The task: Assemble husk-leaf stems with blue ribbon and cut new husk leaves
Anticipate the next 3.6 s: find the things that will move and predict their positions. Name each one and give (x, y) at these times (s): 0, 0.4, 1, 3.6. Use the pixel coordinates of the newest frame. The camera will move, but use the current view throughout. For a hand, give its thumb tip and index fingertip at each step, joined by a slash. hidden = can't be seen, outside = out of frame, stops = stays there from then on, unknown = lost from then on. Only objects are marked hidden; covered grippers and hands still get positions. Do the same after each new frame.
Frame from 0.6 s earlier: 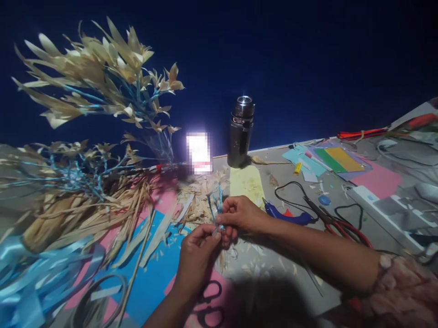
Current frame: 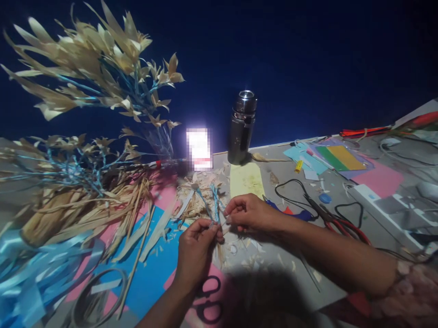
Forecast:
husk flower stem wrapped in blue ribbon: (203, 201) (204, 199) (203, 205) (210, 226)
husk flower stem wrapped in blue ribbon: (215, 202) (216, 203) (216, 209) (213, 225)
husk flower stem wrapped in blue ribbon: (218, 200) (242, 186) (222, 211) (247, 198)
left hand: (218, 225)/(214, 227) (218, 224)/(213, 226) (217, 225)/(212, 228) (223, 247)/(213, 254)
right hand: (225, 223)/(226, 217) (249, 217)/(251, 213) (229, 237)/(231, 237) (227, 260)/(221, 243)

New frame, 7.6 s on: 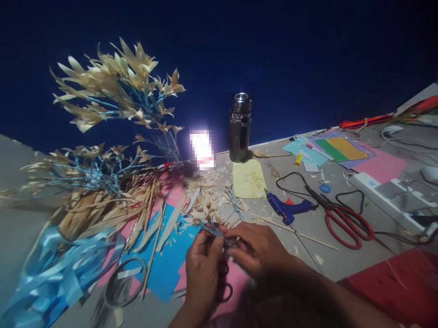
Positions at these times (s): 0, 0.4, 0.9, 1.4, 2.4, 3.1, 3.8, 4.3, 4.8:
husk flower stem wrapped in blue ribbon: (209, 231) (214, 232) (215, 234) (218, 230) (216, 232) (221, 240) (230, 236) (224, 235) (223, 234)
husk flower stem wrapped in blue ribbon: (215, 228) (218, 227) (226, 219) (224, 229) (225, 222) (239, 224) (240, 224) (237, 226) (229, 226)
left hand: (225, 232)/(221, 233) (225, 233)/(219, 242) (223, 238)/(218, 239) (222, 239)/(214, 244) (226, 233)/(217, 242) (238, 243)/(230, 248) (241, 245)/(234, 253) unknown
right hand: (230, 248)/(226, 244) (235, 246)/(232, 249) (238, 238)/(240, 239) (235, 246)/(234, 248) (234, 246)/(228, 251) (238, 235)/(241, 245) (240, 234)/(243, 240) (234, 247)/(235, 244) (238, 244)/(234, 244)

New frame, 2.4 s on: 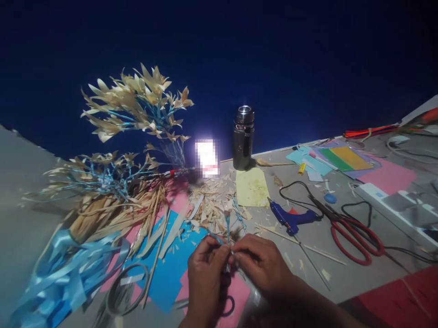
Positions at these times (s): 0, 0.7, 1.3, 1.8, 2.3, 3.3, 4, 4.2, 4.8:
husk flower stem wrapped in blue ribbon: (219, 240) (224, 248) (233, 244) (227, 243) (226, 242) (204, 225) stops
husk flower stem wrapped in blue ribbon: (228, 231) (242, 232) (243, 232) (240, 235) (232, 234) (206, 219) stops
left hand: (229, 241)/(220, 251) (241, 252)/(233, 257) (244, 254)/(237, 263) unknown
right hand: (237, 255)/(231, 260) (241, 244)/(244, 254) (243, 242)/(246, 249) (237, 256)/(238, 254) (240, 254)/(237, 253) (256, 246)/(254, 251) (253, 242)/(251, 238) (255, 235)/(255, 236) (245, 241)/(244, 238)

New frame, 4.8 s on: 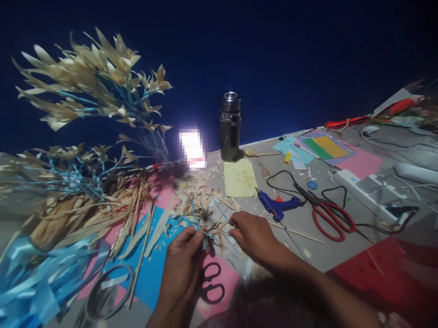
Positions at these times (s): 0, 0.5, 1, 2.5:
husk flower stem wrapped in blue ribbon: (190, 221) (193, 221) (194, 216) (197, 211)
husk flower stem wrapped in blue ribbon: (194, 211) (196, 209) (197, 206) (202, 208)
husk flower stem wrapped in blue ribbon: (223, 209) (223, 199) (224, 198) (213, 230)
left hand: (205, 232)/(199, 233) (209, 229)/(200, 232) (209, 224)/(203, 227) (202, 228)/(192, 226)
right hand: (234, 231)/(232, 228) (234, 221)/(237, 221) (229, 236)/(232, 230) (223, 247)/(226, 246)

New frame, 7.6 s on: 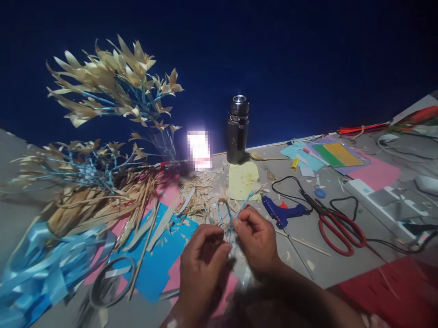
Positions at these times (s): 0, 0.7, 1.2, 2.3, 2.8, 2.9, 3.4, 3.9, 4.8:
husk flower stem wrapped in blue ribbon: (229, 215) (231, 211) (233, 209) (232, 215) (235, 207) (236, 209) (238, 205) (239, 205) (231, 212)
husk flower stem wrapped in blue ribbon: (244, 203) (244, 201) (246, 203) (248, 210) (252, 202) (252, 203) (254, 199) (252, 200) (248, 203)
left hand: (231, 239)/(224, 234) (236, 239)/(232, 232) (234, 238)/(232, 246) (231, 249)/(230, 256) (235, 245)/(231, 237) (231, 240)/(231, 241) (235, 241)/(227, 231) (239, 249)/(237, 257) (236, 235)/(236, 236)
right hand: (234, 221)/(239, 232) (233, 217)/(239, 228) (236, 217)/(242, 229) (237, 225)/(238, 234) (239, 216)/(243, 227) (239, 216)/(242, 227) (243, 211)/(247, 224) (243, 214)/(244, 224) (236, 219)/(241, 230)

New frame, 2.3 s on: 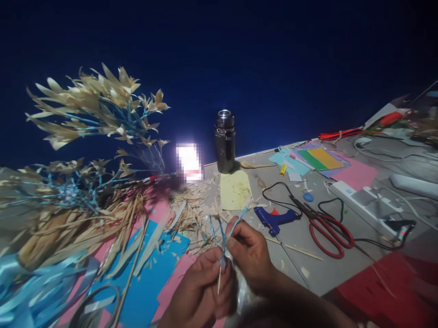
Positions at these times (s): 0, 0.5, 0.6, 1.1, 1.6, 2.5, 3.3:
husk flower stem wrapped in blue ribbon: (214, 232) (213, 231) (213, 232) (213, 230) (213, 232) (212, 230) (204, 240)
husk flower stem wrapped in blue ribbon: (222, 229) (225, 220) (226, 221) (228, 217) (229, 217) (221, 225) (212, 232)
husk flower stem wrapped in blue ribbon: (237, 221) (241, 213) (241, 214) (243, 210) (241, 211) (237, 214) (228, 221)
left hand: (221, 266)/(221, 273) (227, 261)/(223, 251) (221, 255)/(222, 256) (227, 256)/(218, 246) (229, 265)/(229, 273) (227, 249)/(227, 250) unknown
right hand: (226, 239)/(228, 248) (229, 229)/(233, 240) (229, 229)/(233, 240) (232, 223)/(238, 236) (232, 227)/(235, 237) (227, 233)/(232, 243) (216, 246)/(224, 252)

